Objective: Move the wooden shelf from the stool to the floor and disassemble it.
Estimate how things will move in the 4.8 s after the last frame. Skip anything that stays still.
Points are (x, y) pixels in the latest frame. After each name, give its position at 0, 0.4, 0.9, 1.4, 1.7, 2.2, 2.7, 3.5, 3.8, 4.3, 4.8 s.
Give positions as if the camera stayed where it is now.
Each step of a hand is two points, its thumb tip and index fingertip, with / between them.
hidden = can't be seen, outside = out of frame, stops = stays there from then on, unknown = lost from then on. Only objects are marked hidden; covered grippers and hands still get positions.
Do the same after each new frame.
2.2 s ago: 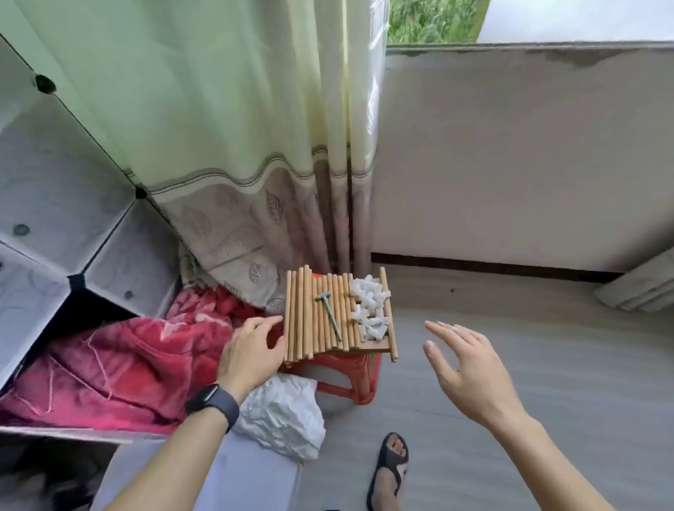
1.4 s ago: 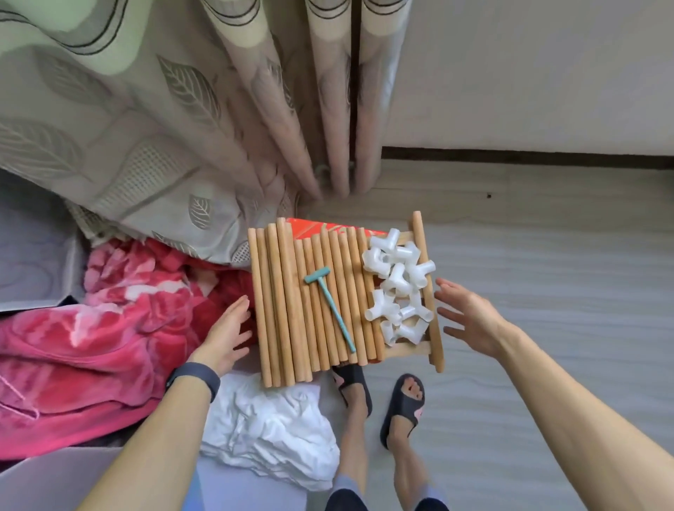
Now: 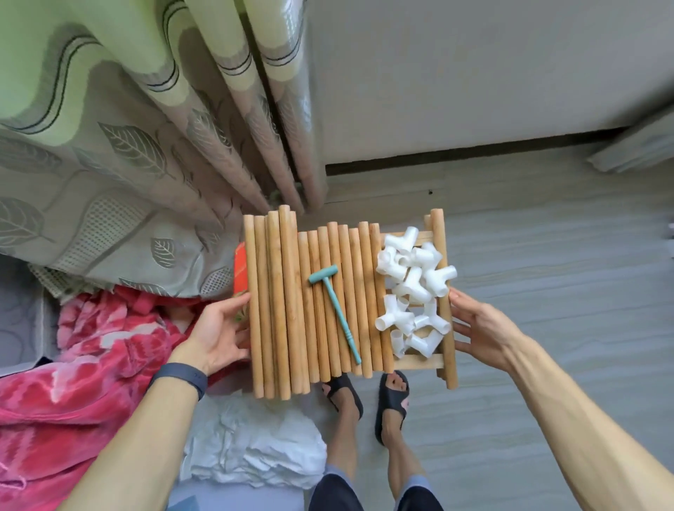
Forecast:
slatted wooden shelf: (349, 300) (532, 381) outside outside outside outside outside outside outside outside outside
small teal mallet: (336, 307) (520, 380) outside outside outside outside outside outside outside outside outside
bunch of white plastic connectors: (423, 276) outside outside outside outside outside outside outside outside outside outside
bunch of white plastic connectors: (425, 339) (632, 492) outside outside outside outside outside outside outside outside outside
white plastic three-way connector: (394, 315) (606, 440) outside outside outside outside outside outside outside outside outside
pair of white plastic connectors: (398, 247) (646, 344) outside outside outside outside outside outside outside (625, 495) (634, 509)
bunch of long wooden sticks: (264, 306) (422, 331) outside outside outside outside outside outside outside outside outside
bunch of short wooden sticks: (370, 299) (566, 391) outside outside outside outside outside outside outside outside outside
bunch of long wooden sticks: (293, 301) (460, 343) outside outside outside outside outside outside outside outside outside
bunch of short wooden sticks: (338, 301) (522, 370) outside outside outside outside outside outside outside outside outside
left hand: (253, 299)/(267, 302) (416, 309)/(416, 307) outside outside outside outside outside outside outside outside outside
right hand: (448, 297)/(436, 289) outside/(673, 427) outside outside outside outside outside outside outside outside outside

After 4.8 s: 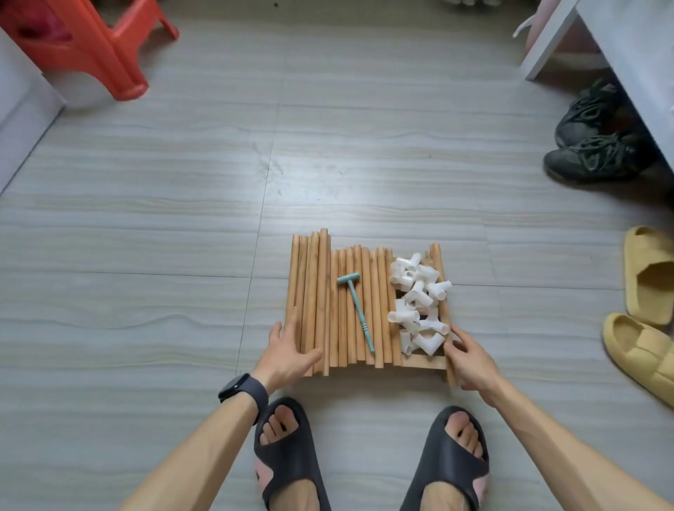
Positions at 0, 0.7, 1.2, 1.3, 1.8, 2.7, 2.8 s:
slatted wooden shelf: (369, 308) (353, 281) stops
small teal mallet: (359, 308) (342, 281) (342, 274) (340, 270) (345, 264) (514, 340) (512, 339)
bunch of white plastic connectors: (427, 291) (409, 263) stops
bunch of white plastic connectors: (429, 340) (409, 310) stops
white plastic three-way connector: (403, 315) (385, 287) stops
pair of white plastic connectors: (406, 268) (388, 244) stops
bunch of long wooden sticks: (303, 303) (288, 275) (289, 268) stops
bunch of short wooden sticks: (382, 307) (367, 280) (365, 274) stops
bunch of long wooden sticks: (323, 301) (309, 275) (309, 268) stops
bunch of short wooden sticks: (359, 305) (344, 279) stops
left hand: (321, 347)/(294, 307) (307, 317)/(288, 284) (307, 311)/(294, 269) (315, 312)/(310, 274) (318, 317)/(315, 288) (363, 297)/(357, 271) (361, 296)/(356, 272)
right hand: (446, 336)/(446, 320) (425, 317)/(429, 295) (354, 302)/(361, 294) (340, 300)/(348, 290) (348, 289)/(348, 285) (509, 364)/(515, 366) (508, 363)/(515, 365)

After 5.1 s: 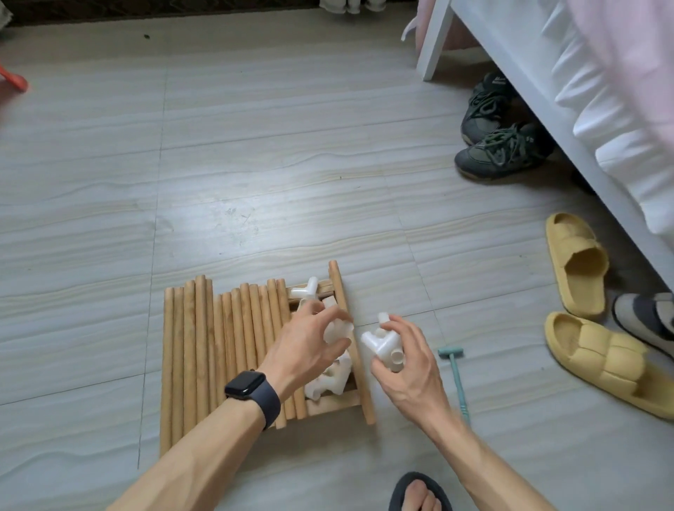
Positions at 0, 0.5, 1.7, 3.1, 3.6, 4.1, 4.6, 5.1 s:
bunch of white plastic connectors: (383, 346) (470, 446) (445, 408) stops
bunch of white plastic connectors: (338, 331) (418, 417) hidden hidden hidden hidden hidden hidden
bunch of white plastic connectors: (332, 380) (332, 380) (332, 380) (418, 388) (432, 371) (439, 375) stops
white plastic three-way connector: hidden (311, 361) hidden (324, 355) (368, 344) (428, 362) (413, 351) (413, 351)
left hand: (352, 339)/(351, 317) (431, 425)/(424, 409) (342, 343)/(350, 306) (315, 373)/(326, 345) (378, 365)/(375, 329) (428, 381)/(420, 351) (384, 332)/(385, 308) (297, 321)/(300, 278)
right hand: (372, 360)/(379, 329) (460, 465)/(463, 428) (426, 413)/(422, 366) (400, 403)/(418, 375) (424, 380)/(439, 355) (462, 407)/(483, 383) (451, 393)/(463, 370) (321, 333)/(333, 311)

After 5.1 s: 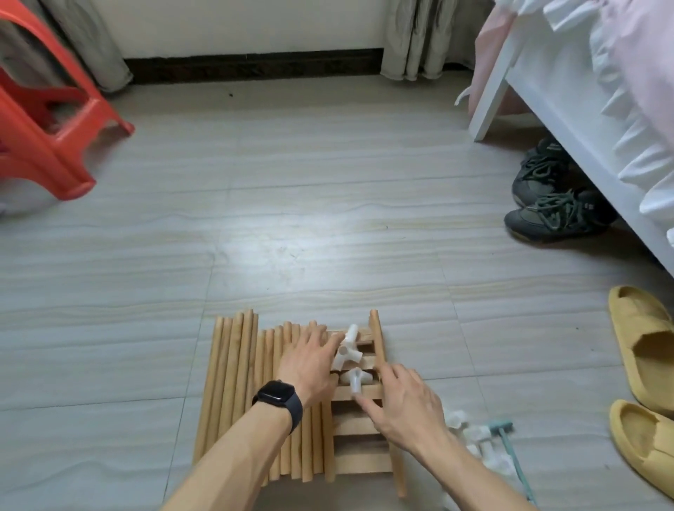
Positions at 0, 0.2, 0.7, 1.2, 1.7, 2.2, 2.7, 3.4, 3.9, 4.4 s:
small teal mallet: (514, 456) (514, 456) (514, 456) (514, 456) (512, 452) (511, 449) (526, 451) (520, 443) stops
white plastic three-way connector: (357, 378) (356, 380) (371, 373) (516, 424) (479, 414) (475, 405) stops
pair of white plastic connectors: (348, 348) (349, 340) (350, 337) (444, 383) (444, 377) (448, 377) (448, 386) stops
bunch of long wooden sticks: (221, 386) (221, 386) (221, 386) (221, 386) (221, 386) (221, 386) (221, 386) (221, 386) (221, 386) (213, 399)
bunch of short wooden sticks: (313, 421) (313, 421) (313, 421) (313, 421) (313, 421) (313, 421) (313, 421) (313, 421) (313, 421) (297, 398)
left hand: (335, 369)/(342, 325) (347, 363)/(360, 330) (359, 352)/(360, 335) (458, 400)/(457, 383) (459, 410)/(461, 382) (451, 403)/(449, 364) (455, 418)/(458, 372) (285, 403)/(305, 360) (242, 413)/(211, 375) (218, 402)/(206, 370)
right hand: (359, 386)/(372, 364) (350, 378)/(358, 365) (374, 377)/(373, 368) (522, 431)/(528, 427) (486, 423)/(487, 402) (513, 450)/(515, 455) (526, 441)/(528, 438) (417, 433)/(408, 404) (302, 404)/(337, 378) (293, 391)/(328, 364)

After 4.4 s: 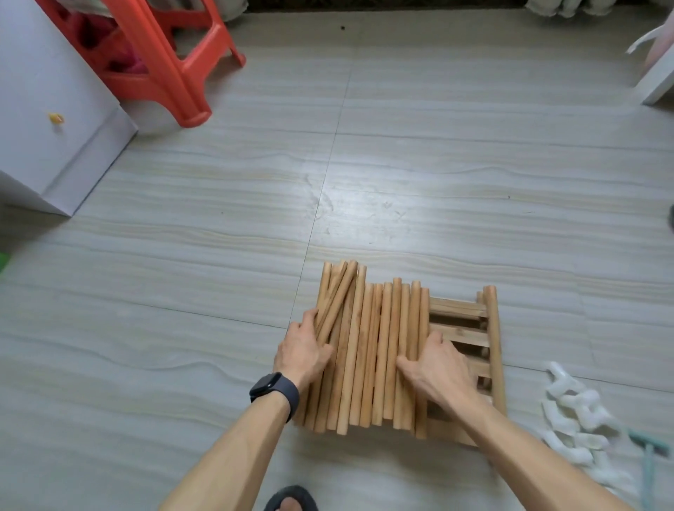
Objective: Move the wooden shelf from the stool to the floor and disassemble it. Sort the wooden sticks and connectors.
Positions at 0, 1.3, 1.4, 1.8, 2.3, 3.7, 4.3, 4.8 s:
bunch of long wooden sticks: (322, 338) (338, 336) (341, 336) (319, 341) (190, 381) (174, 392) stops
bunch of short wooden sticks: (412, 358) (424, 367) (428, 368) (426, 363) (254, 408) (214, 398) stops
bunch of short wooden sticks: (384, 354) (384, 354) (384, 354) (384, 354) (384, 354) (384, 354) (403, 356) (405, 355)
left hand: (328, 342)/(316, 311) (347, 337)/(331, 307) (348, 337)/(338, 310) (330, 339)/(327, 325) (191, 395)/(194, 375) (206, 387)/(182, 356) (358, 357)/(342, 330) (371, 340)/(353, 320)
right hand: (402, 350)/(437, 332) (402, 362)/(422, 360) (408, 363)/(420, 361) (401, 358)/(409, 343) (223, 409)/(246, 398) (231, 399)/(233, 370) (399, 368)/(430, 361) (394, 358)/(417, 352)

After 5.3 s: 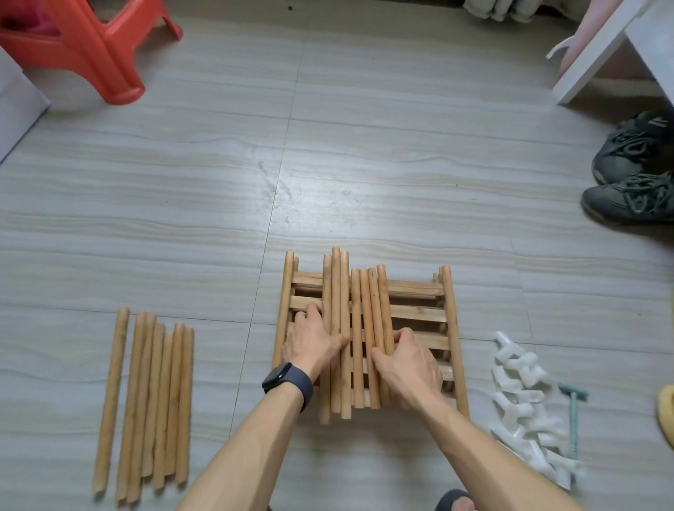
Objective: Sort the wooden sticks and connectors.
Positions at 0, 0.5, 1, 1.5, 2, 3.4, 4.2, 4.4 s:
bunch of long wooden sticks: (336, 334) (343, 327) (299, 323) (66, 396) (87, 383) (78, 414) stops
bunch of short wooden sticks: (376, 336) (377, 336) (378, 321) (217, 402) (208, 396) (192, 406) stops
single wooden stick: (357, 338) (357, 338) (357, 338) (357, 338) (357, 338) (361, 337) (339, 341) (280, 384)
left hand: (349, 331)/(319, 312) (351, 326)/(327, 308) (317, 319)/(294, 300) (77, 405)/(61, 392) (100, 396)/(88, 376) (278, 347)/(271, 304) (255, 347)/(227, 316) (170, 404)/(131, 381)
right hand: (373, 343)/(395, 334) (374, 343)/(393, 341) (368, 333)/(377, 329) (200, 415)/(216, 410) (201, 411)/(212, 410) (343, 331)/(351, 321) (333, 357)/(336, 345) (270, 398)/(264, 365)

